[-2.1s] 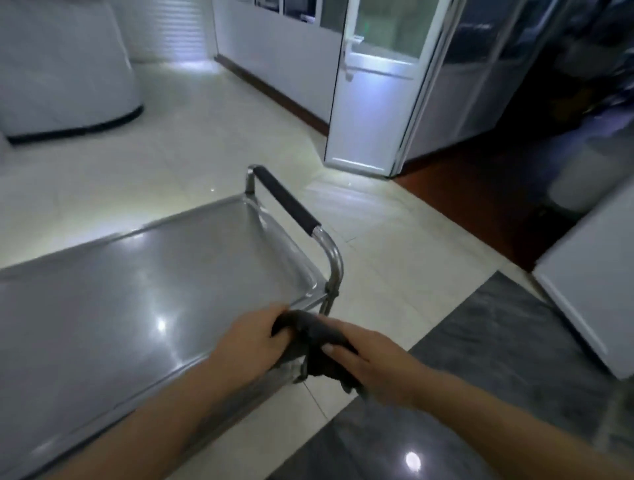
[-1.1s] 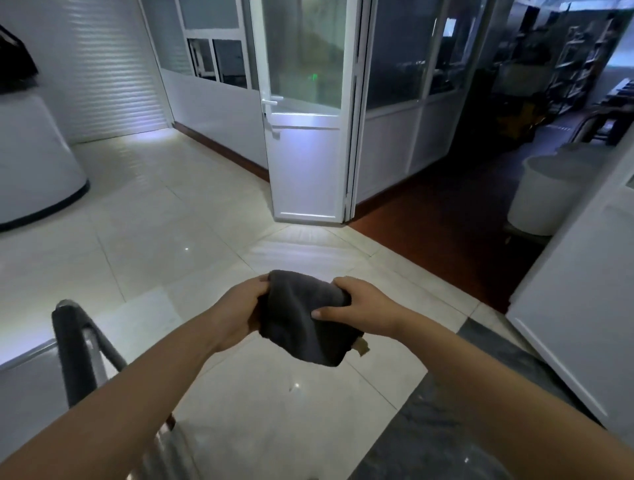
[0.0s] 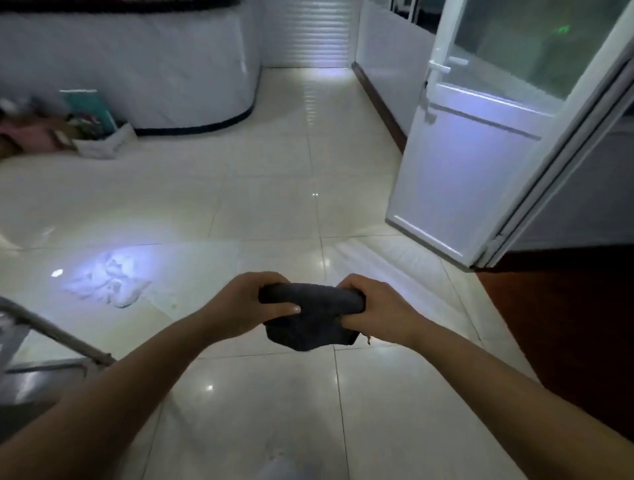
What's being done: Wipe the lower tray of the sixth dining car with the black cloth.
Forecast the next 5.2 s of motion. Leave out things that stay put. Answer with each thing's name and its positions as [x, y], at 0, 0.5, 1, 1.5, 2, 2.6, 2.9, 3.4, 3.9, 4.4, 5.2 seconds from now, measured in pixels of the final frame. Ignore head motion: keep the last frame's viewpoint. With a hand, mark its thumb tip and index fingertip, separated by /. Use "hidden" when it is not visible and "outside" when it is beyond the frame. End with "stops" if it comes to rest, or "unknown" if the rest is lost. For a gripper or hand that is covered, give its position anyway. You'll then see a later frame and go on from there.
black and yellow cloth: [312, 315] [207, 214] [149, 166] [58, 171] outside outside outside outside outside outside [6, 411]
left hand: [296, 307]/[294, 298] [185, 222]/[185, 214] [133, 177]/[127, 172] [68, 183]/[20, 173] outside outside outside outside [15, 325]/[20, 346] [64, 380]/[70, 398] [75, 397]/[89, 413]
right hand: [340, 320]/[335, 300] [225, 207]/[217, 199] [163, 157]/[152, 155] [53, 156]/[37, 159] outside outside outside outside outside outside [22, 403]/[8, 421]

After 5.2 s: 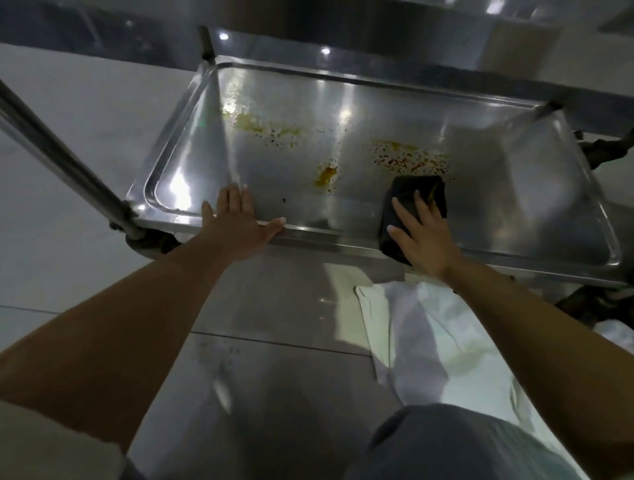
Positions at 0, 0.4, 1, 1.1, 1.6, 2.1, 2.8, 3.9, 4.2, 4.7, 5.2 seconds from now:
black and yellow cloth: [412, 215] [342, 195] [309, 190] [290, 185] [312, 190] [274, 187] [229, 125] [276, 166] [337, 147] [427, 208] [446, 181]
left hand: [282, 218]/[244, 184] [279, 226]/[240, 190] [275, 230]/[225, 183] [275, 229]/[225, 183] [241, 234]/[204, 176] [241, 228]/[191, 176] [240, 226]/[193, 174] [287, 220]/[231, 172] [289, 223]/[253, 171] [359, 221]/[323, 181] [365, 219]/[338, 185]
right hand: [390, 226]/[396, 199] [326, 213]/[324, 185] [287, 206]/[286, 176] [267, 204]/[264, 176] [306, 212]/[291, 179] [270, 204]/[255, 177] [214, 135]/[205, 118] [258, 180]/[250, 158] [319, 156]/[318, 133] [415, 224]/[411, 199] [421, 184]/[432, 157]

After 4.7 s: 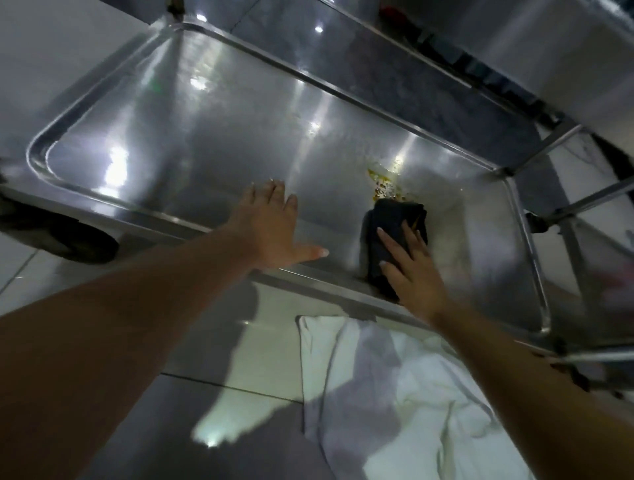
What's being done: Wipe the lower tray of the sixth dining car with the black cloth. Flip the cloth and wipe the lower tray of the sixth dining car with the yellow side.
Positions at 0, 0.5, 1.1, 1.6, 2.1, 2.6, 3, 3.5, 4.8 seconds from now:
black and yellow cloth: [396, 244] [416, 219] [400, 178] [433, 234] [474, 271] [461, 271] [389, 257] [272, 205] [327, 164]
left hand: [328, 244]/[289, 189] [333, 243]/[307, 197] [322, 239]/[297, 201] [323, 240]/[302, 197] [313, 241]/[297, 202] [322, 242]/[303, 196] [304, 239]/[298, 181] [297, 165]/[291, 177] [209, 32]/[228, 53]
right hand: [381, 258]/[380, 230] [391, 217]/[406, 192] [381, 179]/[384, 158] [410, 230]/[418, 208] [456, 278]/[462, 253] [435, 285]/[440, 254] [409, 229]/[385, 198] [305, 166]/[326, 129] [442, 202]/[444, 182]

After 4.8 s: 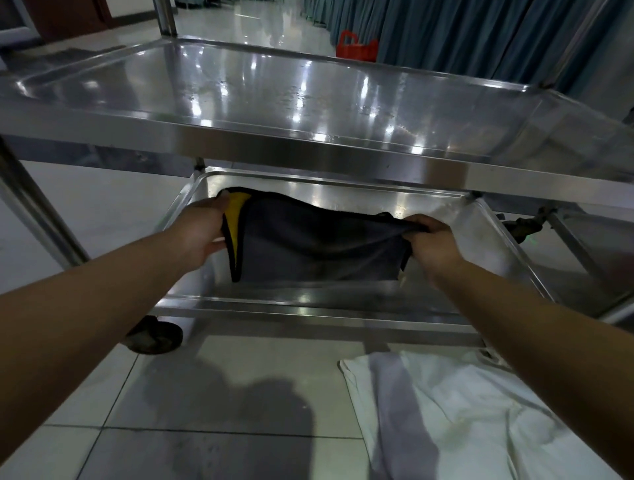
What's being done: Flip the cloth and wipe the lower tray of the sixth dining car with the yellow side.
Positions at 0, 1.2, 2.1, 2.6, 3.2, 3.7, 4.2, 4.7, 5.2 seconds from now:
black and yellow cloth: [315, 240] [297, 277] [302, 303] [306, 222] [309, 284] [342, 293] [342, 295] [346, 306] [360, 285]
left hand: [231, 194]/[243, 200] [246, 303]/[244, 300] [244, 296]/[238, 288] [225, 191]/[232, 187] [237, 266]/[252, 260] [369, 295]/[383, 295] [323, 300]/[314, 274] [331, 331]/[319, 293] [337, 280]/[331, 270]
right hand: [404, 239]/[396, 227] [346, 306]/[346, 289] [362, 282]/[358, 275] [393, 208]/[392, 206] [391, 320]/[382, 316] [392, 311]/[381, 307] [359, 297]/[354, 270] [368, 321]/[361, 283] [383, 287]/[389, 276]

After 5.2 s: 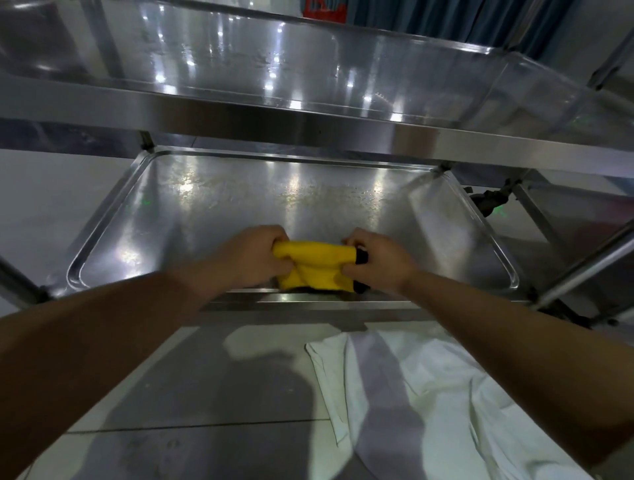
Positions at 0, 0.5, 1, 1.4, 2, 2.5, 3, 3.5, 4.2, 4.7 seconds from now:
black and yellow cloth: [318, 266] [339, 266] [405, 245] [381, 238] [356, 184] [417, 196] [294, 188] [278, 173] [174, 171] [197, 206]
left hand: [293, 262]/[287, 251] [271, 270]/[251, 237] [290, 282]/[260, 234] [325, 258]/[296, 235] [320, 257]/[295, 231] [321, 258]/[295, 233] [219, 262]/[196, 246] [184, 257]/[162, 238] [176, 263]/[151, 244] [173, 263]/[164, 247]
right hand: [341, 267]/[348, 255] [316, 295]/[320, 261] [383, 258]/[386, 234] [374, 253]/[367, 233] [340, 197]/[338, 184] [398, 206]/[403, 192] [273, 199]/[274, 185] [269, 187]/[270, 172] [172, 190]/[168, 174] [195, 229]/[181, 209]

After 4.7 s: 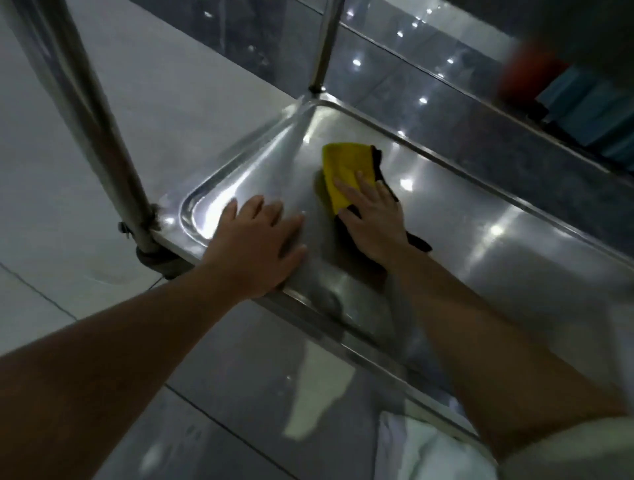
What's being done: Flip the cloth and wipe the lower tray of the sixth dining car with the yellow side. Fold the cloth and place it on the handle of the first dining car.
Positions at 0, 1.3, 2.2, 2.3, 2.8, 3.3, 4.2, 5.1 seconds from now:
black and yellow cloth: [355, 184] outside outside outside hidden hidden hidden hidden
left hand: [305, 242]/[300, 214] [470, 384]/[447, 337] outside/[472, 406] outside/[515, 441] unknown
right hand: [338, 209]/[335, 179] outside outside outside unknown

